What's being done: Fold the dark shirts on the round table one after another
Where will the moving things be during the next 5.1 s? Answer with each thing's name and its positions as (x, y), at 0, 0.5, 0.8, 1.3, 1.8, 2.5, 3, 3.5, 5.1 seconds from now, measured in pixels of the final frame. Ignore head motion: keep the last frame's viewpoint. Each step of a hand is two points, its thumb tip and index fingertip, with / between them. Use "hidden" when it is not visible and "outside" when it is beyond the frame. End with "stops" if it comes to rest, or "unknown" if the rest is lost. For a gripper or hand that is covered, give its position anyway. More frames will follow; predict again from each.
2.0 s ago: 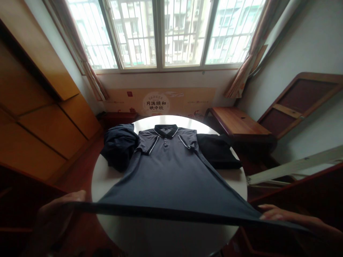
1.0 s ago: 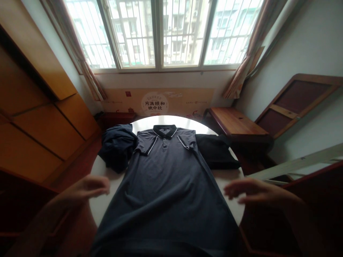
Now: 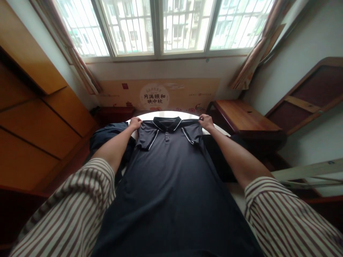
dark grey polo shirt: (171, 178) (170, 177) (170, 175) (170, 182) (170, 183) (171, 188) (169, 188) (169, 191) (169, 183)
left hand: (143, 123)/(141, 122) (141, 124)/(141, 123) (143, 124)/(142, 123) (145, 128)/(142, 128) (149, 127)/(147, 122) (120, 250)/(139, 235) outside outside outside
right hand: (199, 121)/(198, 120) (199, 121)/(197, 120) (198, 123)/(199, 119) outside/(174, 236) outside/(126, 253) outside/(167, 256) outside (218, 170)/(217, 158) (195, 127)/(197, 122)

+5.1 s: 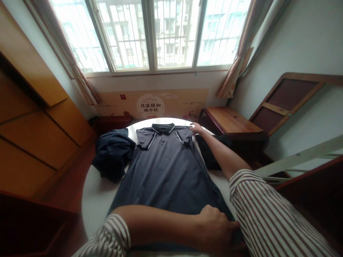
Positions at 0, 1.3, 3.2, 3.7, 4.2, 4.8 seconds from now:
dark grey polo shirt: (166, 178) (147, 179) (177, 166) (177, 167) (181, 170) (183, 183)
right hand: (187, 129)/(189, 125) (136, 124)/(136, 122) (185, 115)/(185, 110) (184, 211)/(186, 195) (212, 224)/(205, 223) (173, 216)/(170, 199)

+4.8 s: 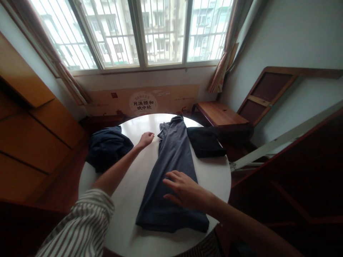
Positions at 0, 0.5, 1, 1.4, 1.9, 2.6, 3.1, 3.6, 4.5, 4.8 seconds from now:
left hand: (155, 135)/(155, 136) (164, 124)/(161, 126) (159, 128)/(158, 127) (154, 226)/(157, 208) (144, 219)/(154, 210) (146, 233)/(141, 236) (166, 149)/(166, 142) (161, 143)/(163, 140) (167, 133)/(168, 128) (165, 132)/(168, 128)
right hand: (165, 199)/(163, 185) (155, 218)/(144, 191) (166, 237)/(156, 208) (210, 219)/(196, 213) (198, 212)/(186, 207) (187, 191)/(190, 193) (177, 168)/(174, 157) (181, 165)/(179, 164) (167, 200)/(158, 193) (167, 139)/(168, 134)

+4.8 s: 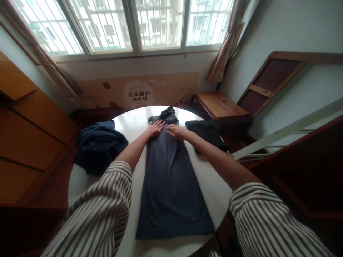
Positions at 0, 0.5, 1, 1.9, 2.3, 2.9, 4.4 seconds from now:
dark grey polo shirt: (169, 171) (168, 170) (168, 169) (167, 172) (168, 172) (167, 173) (165, 141)
left hand: (163, 127)/(165, 122) (163, 127)/(165, 122) (169, 199)/(164, 190) (143, 245)/(147, 226) (134, 232)/(143, 228) (117, 207)/(116, 216) (153, 160)/(156, 153)
right hand: (165, 135)/(166, 129) (172, 200)/(161, 179) (185, 237)/(177, 223) (214, 224)/(197, 214) (216, 232)/(199, 220) (221, 201)/(214, 196) (181, 164)/(178, 153)

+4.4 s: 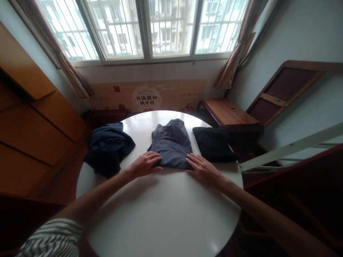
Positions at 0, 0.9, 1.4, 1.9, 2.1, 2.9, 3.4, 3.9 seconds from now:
dark grey polo shirt: (171, 146) (171, 173) (171, 167) (172, 168) (172, 170) (168, 156) (165, 164) (167, 168)
left hand: (159, 164)/(162, 157) (169, 166)/(173, 159) (159, 147)/(151, 139) (161, 148)/(160, 146) (160, 150)/(160, 148) (149, 175)/(158, 168) (153, 182)/(159, 179) (161, 155)/(164, 154)
right hand: (188, 170)/(184, 159) (174, 165)/(170, 156) (177, 143)/(183, 137) (176, 141)/(179, 142) (177, 149)/(176, 145) (194, 168)/(181, 166) (178, 188)/(173, 182) (163, 167)/(163, 166)

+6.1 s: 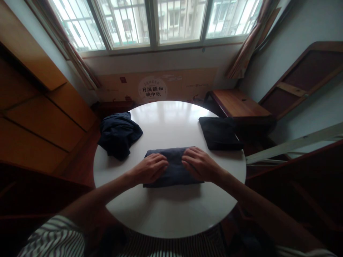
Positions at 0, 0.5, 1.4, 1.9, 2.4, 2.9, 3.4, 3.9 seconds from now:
dark grey polo shirt: (174, 167) (172, 168) (175, 151) (174, 157) (176, 157) (169, 163) stops
left hand: (166, 170)/(168, 167) (157, 156)/(157, 152) (162, 162)/(167, 159) (170, 158)/(166, 147) (161, 158)/(152, 145) (159, 140)/(161, 137) (158, 137)/(158, 139) (161, 135)/(161, 138)
right hand: (183, 164)/(182, 163) (180, 155)/(178, 147) (192, 161)/(183, 156) (175, 157)/(174, 143) (183, 147)/(183, 136) (187, 184)/(196, 183) (177, 140)/(179, 140) (181, 133)/(181, 133)

